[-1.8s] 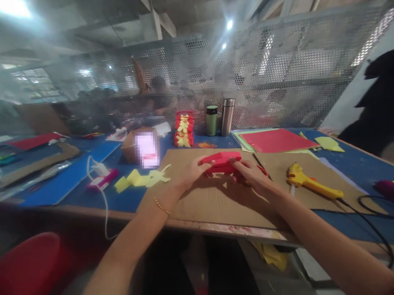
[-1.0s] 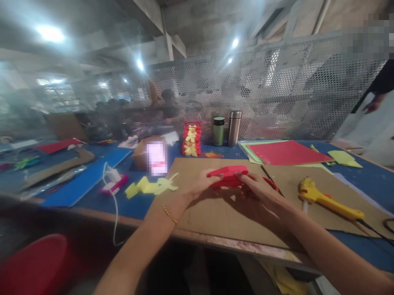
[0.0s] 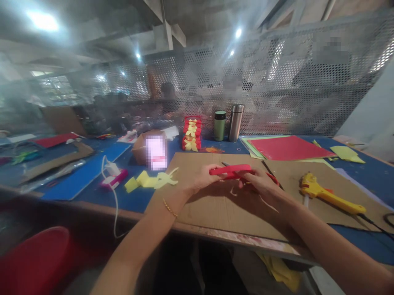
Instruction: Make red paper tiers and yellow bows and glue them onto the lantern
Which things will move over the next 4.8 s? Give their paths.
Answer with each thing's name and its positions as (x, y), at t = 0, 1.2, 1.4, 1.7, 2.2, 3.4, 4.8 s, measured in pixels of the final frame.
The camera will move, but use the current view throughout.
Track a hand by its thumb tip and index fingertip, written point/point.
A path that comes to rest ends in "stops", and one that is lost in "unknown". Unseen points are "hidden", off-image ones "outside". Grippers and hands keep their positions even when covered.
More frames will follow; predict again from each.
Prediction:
red paper tier: (231, 171) (232, 173) (232, 173) (234, 172) (235, 172) (225, 169) (196, 148)
left hand: (232, 175)/(229, 174) (233, 175)/(226, 177) (230, 175)/(225, 177) (228, 173)/(225, 174) (224, 174)/(225, 174) (216, 160)/(217, 167) (189, 144)/(187, 142)
right hand: (232, 171)/(232, 175) (229, 174)/(233, 179) (227, 175)/(232, 179) (230, 173)/(235, 178) (231, 172)/(234, 176) (236, 161)/(238, 172) (234, 171)/(234, 177)

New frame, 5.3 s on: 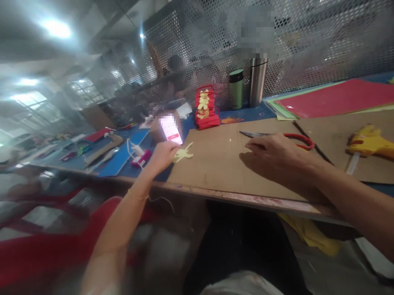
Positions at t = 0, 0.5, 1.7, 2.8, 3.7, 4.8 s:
yellow paper bow: (183, 153) (204, 155) (233, 157) (237, 157) stops
yellow hot glue gun: (371, 143) (371, 143) (374, 142) (386, 143) (271, 149) (264, 152)
left hand: (179, 148)/(183, 150) (209, 170)/(208, 167) (232, 167)/(230, 166) (236, 169)/(231, 161) (236, 170)/(231, 168) (236, 170)/(232, 168)
right hand: (252, 147)/(256, 154) (248, 148)/(251, 155) (381, 131)/(365, 136) (385, 151)/outside (273, 150)/(277, 167) (264, 154)/(274, 169)

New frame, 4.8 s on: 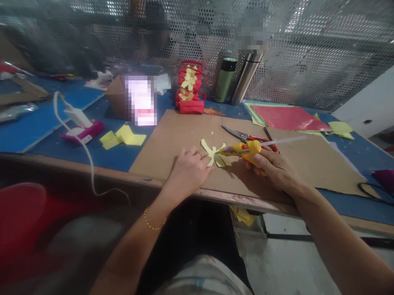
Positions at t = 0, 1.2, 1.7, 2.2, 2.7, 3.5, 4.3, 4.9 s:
left hand: (213, 166)/(208, 163) (211, 166)/(210, 161) (198, 144)/(195, 152) (210, 148)/(212, 151) (210, 150)/(209, 153) (210, 151)/(208, 155) (202, 156)/(208, 160) (205, 160)/(206, 163)

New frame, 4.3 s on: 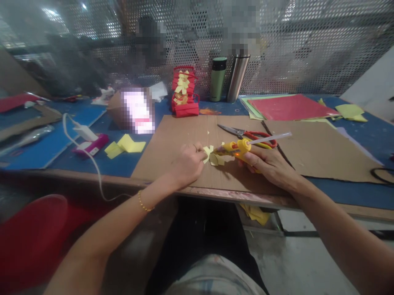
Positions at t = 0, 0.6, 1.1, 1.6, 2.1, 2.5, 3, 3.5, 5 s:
yellow hot glue gun: (241, 149) (241, 148) (242, 148) (240, 149) (240, 149) (241, 148) (243, 148) (254, 140) (242, 149)
left hand: (199, 157)/(205, 160) (202, 160)/(205, 163) (203, 160)/(205, 163) (202, 161)/(205, 162) (203, 160)/(205, 162) (203, 160)/(205, 162) (202, 160)/(205, 162) (203, 140)/(205, 146) (211, 147)/(212, 147)
right hand: (242, 152)/(243, 167) (241, 153)/(245, 167) (243, 152)/(244, 167) (241, 154)/(246, 168) (242, 153)/(246, 167) (242, 153)/(246, 168) (245, 152)/(247, 167) (259, 144)/(251, 161) (245, 153)/(244, 167)

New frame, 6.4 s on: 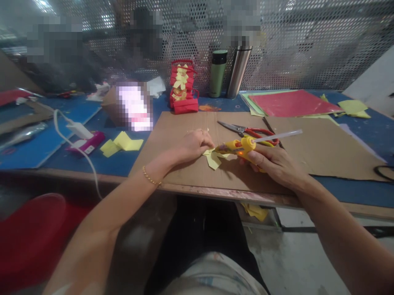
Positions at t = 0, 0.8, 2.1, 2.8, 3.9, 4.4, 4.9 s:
left hand: (209, 147)/(215, 152) (208, 146)/(214, 154) (205, 156)/(199, 157) (204, 153)/(201, 156) (203, 152)/(201, 155) (203, 146)/(203, 148) (202, 163)/(204, 160)

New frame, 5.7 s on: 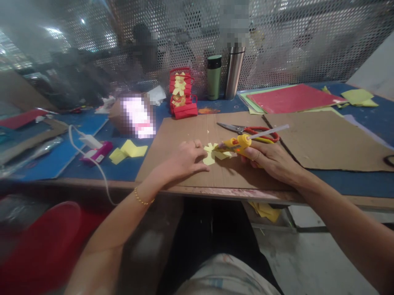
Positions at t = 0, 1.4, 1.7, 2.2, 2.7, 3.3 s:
left hand: (209, 166)/(205, 162) (206, 154)/(214, 154) (202, 157)/(214, 155) (210, 149)/(214, 149) (207, 151)/(209, 151) (206, 151)/(209, 152)

